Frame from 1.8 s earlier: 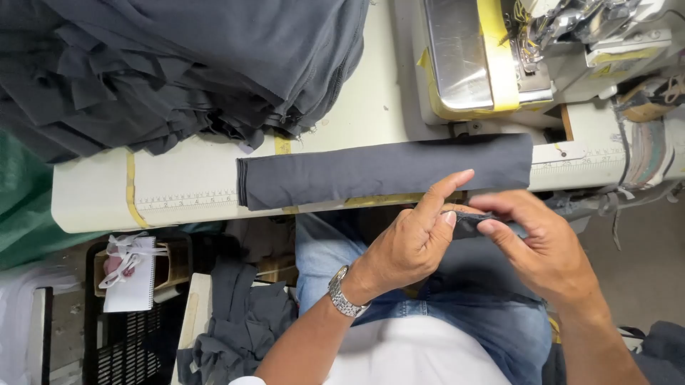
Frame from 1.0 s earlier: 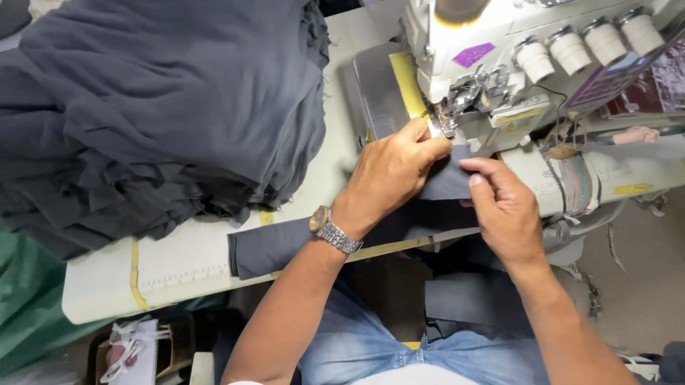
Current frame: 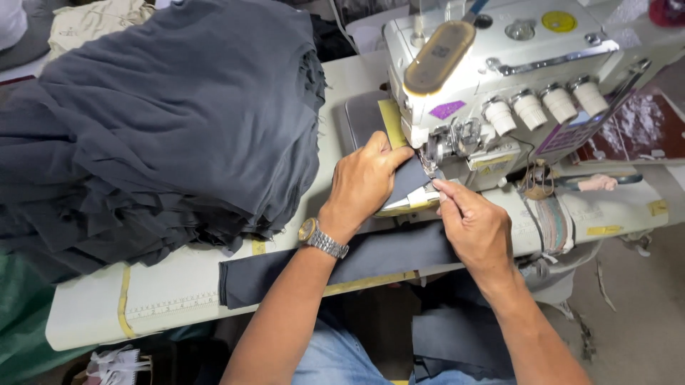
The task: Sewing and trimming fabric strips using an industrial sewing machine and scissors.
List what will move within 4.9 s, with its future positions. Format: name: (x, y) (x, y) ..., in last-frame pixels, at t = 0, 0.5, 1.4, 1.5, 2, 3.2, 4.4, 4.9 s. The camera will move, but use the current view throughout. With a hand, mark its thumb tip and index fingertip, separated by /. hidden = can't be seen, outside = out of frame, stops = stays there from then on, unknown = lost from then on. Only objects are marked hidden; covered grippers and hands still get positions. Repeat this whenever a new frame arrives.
dark gray fabric strip: (407, 180) (370, 115) (462, 269) (468, 293) (467, 336) stops
dark gray fabric strip: (364, 257) (364, 257) (364, 257) (364, 257) (364, 257) (334, 273) (421, 286) (427, 199)
left hand: (392, 155)/(409, 157) (347, 105)/(351, 100) (419, 275)/(420, 276) (422, 294)/(422, 293) (454, 249)/(454, 242) (165, 290)/(156, 285) (414, 266)/(411, 253) (426, 171)/(423, 173)
right hand: (444, 195)/(434, 180) (452, 227)/(446, 203) (517, 248)/(514, 239) (524, 282)/(519, 275) (523, 316)/(521, 296) (491, 243)/(490, 242) (445, 265)/(440, 257) (448, 194)/(455, 188)

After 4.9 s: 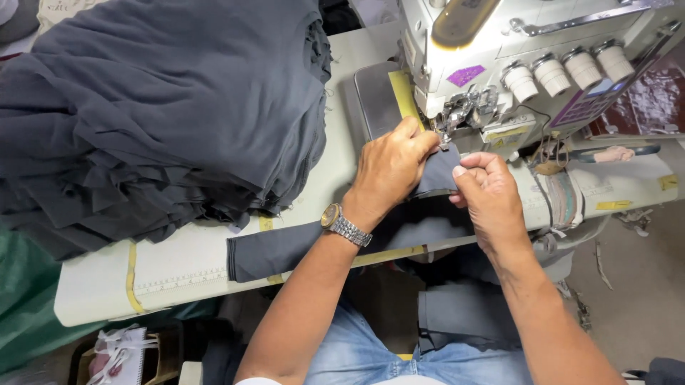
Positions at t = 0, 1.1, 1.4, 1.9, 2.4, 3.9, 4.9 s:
dark gray fabric strip: (437, 173) (385, 165) (459, 303) (468, 315) stops
dark gray fabric strip: (280, 250) (280, 250) (280, 250) (280, 250) (354, 235) (422, 279) (435, 271)
left hand: (435, 144)/(432, 147) (374, 135)/(380, 134) (435, 305)/(437, 274) (456, 237)/(455, 229) (453, 219)/(459, 221) (410, 254)/(414, 251) (432, 248)/(425, 233)
right hand: (456, 170)/(463, 163) (478, 206)/(487, 190) (487, 270)/(478, 268) (521, 271)/(523, 260) (488, 224)/(482, 215) (451, 249)/(442, 247) (452, 249)/(439, 247)

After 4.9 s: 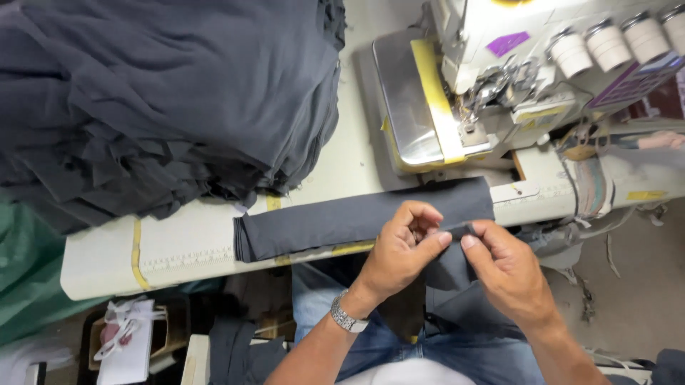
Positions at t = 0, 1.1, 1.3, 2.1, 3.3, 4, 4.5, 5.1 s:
dark gray fabric strip: (452, 259) (466, 152) (462, 150) (414, 54) (482, 297) stops
dark gray fabric strip: (353, 219) (353, 219) (353, 219) (353, 219) (353, 219) (363, 219) (349, 244) (452, 268)
left hand: (449, 235)/(442, 218) (463, 127)/(457, 127) (461, 123)/(455, 123) (422, 61)/(416, 65) (467, 246)/(466, 236) (436, 224)/(441, 193) (216, 242)/(208, 229) (452, 244)/(445, 248)
right hand: (468, 236)/(455, 232) (485, 158)/(489, 129) (481, 156)/(487, 132) (477, 138)/(483, 134) (567, 283)/(570, 266) (483, 198)/(484, 207) (498, 219)/(501, 215) (464, 247)/(452, 240)

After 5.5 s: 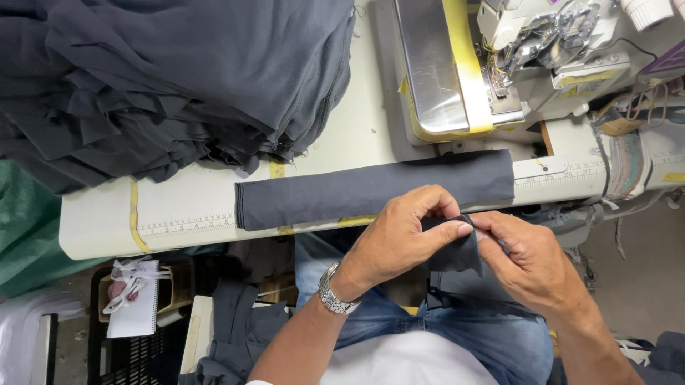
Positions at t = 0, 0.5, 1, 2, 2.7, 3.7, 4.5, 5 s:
dark gray fabric strip: (455, 246) (498, 184) (487, 122) (457, 158) (488, 285) stops
dark gray fabric strip: (369, 190) (369, 190) (369, 190) (369, 190) (369, 190) (408, 184) (406, 174) (411, 277)
left hand: (465, 227)/(452, 225) (501, 149)/(505, 141) (491, 83)/(486, 88) (460, 120)/(461, 124) (494, 200)/(495, 193) (498, 184)/(502, 187) (236, 207)/(246, 169) (456, 227)/(458, 225)
right hand: (479, 236)/(461, 229) (521, 160)/(517, 149) (512, 122)/(521, 115) (519, 190)/(526, 149) (562, 256)/(565, 239) (517, 179)/(520, 165) unknown

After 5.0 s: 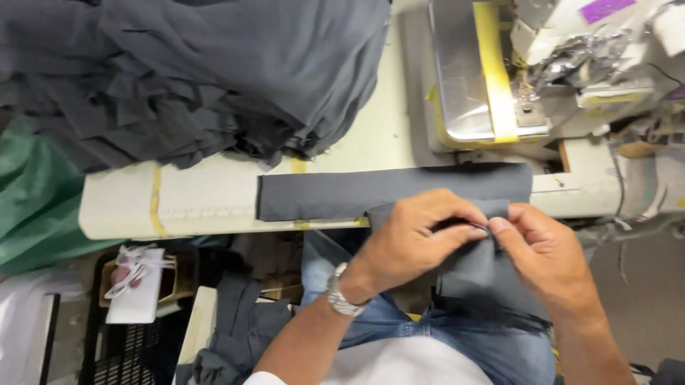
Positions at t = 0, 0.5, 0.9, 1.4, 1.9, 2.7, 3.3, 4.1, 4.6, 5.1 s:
dark gray fabric strip: (471, 257) (477, 247) (496, 250) (545, 130) (506, 82) (448, 85) (460, 120) (474, 113) (473, 115) (470, 186)
large scissors: outside outside outside outside outside outside outside (542, 223) (526, 176) (524, 272)
left hand: (482, 229)/(484, 228) (488, 226)/(477, 227) (489, 228)/(489, 211) (531, 106)/(528, 107) (499, 59)/(493, 62) (424, 66)/(425, 70) (463, 92)/(452, 90) (482, 87)/(467, 104) (475, 101)/(462, 116) (475, 178)/(470, 187)
right hand: (495, 222)/(491, 232) (494, 243)/(483, 242) (511, 233)/(498, 227) (540, 137)/(547, 130) (531, 120)/(539, 123) (569, 199)/(567, 190) outside (570, 249)/(496, 235) (537, 201)/(488, 186) (518, 312)/(501, 258)

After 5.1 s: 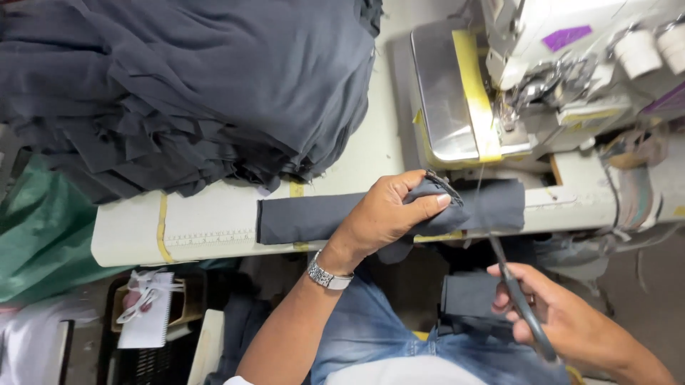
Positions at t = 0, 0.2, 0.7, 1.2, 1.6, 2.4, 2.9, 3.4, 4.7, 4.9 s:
dark gray fabric strip: (437, 209) (446, 225) (430, 218) (414, 212) (408, 213) (415, 217) (419, 220) (418, 220) (426, 231) (426, 231)
large scissors: (514, 287) (507, 291) (495, 255) (487, 245) (481, 246) (481, 250) (487, 270) (481, 264) (483, 267) (487, 268)
left hand: (448, 199)/(445, 207) (459, 220)/(458, 226) (437, 207)/(442, 206) (419, 198)/(424, 195) (415, 199)/(419, 196) (429, 211)/(431, 207) (428, 216)/(426, 209) (433, 215)/(427, 208) (440, 228)/(438, 229) (439, 224)/(433, 231)
right hand: (509, 328)/(492, 273) (509, 344)/(493, 281) (504, 311)/(485, 253) (497, 298)/(477, 245) (492, 298)/(473, 251) (488, 302)/(470, 253) (499, 325)/(467, 268) (490, 313)/(468, 261) (487, 317)/(475, 274) (495, 321)/(480, 276)

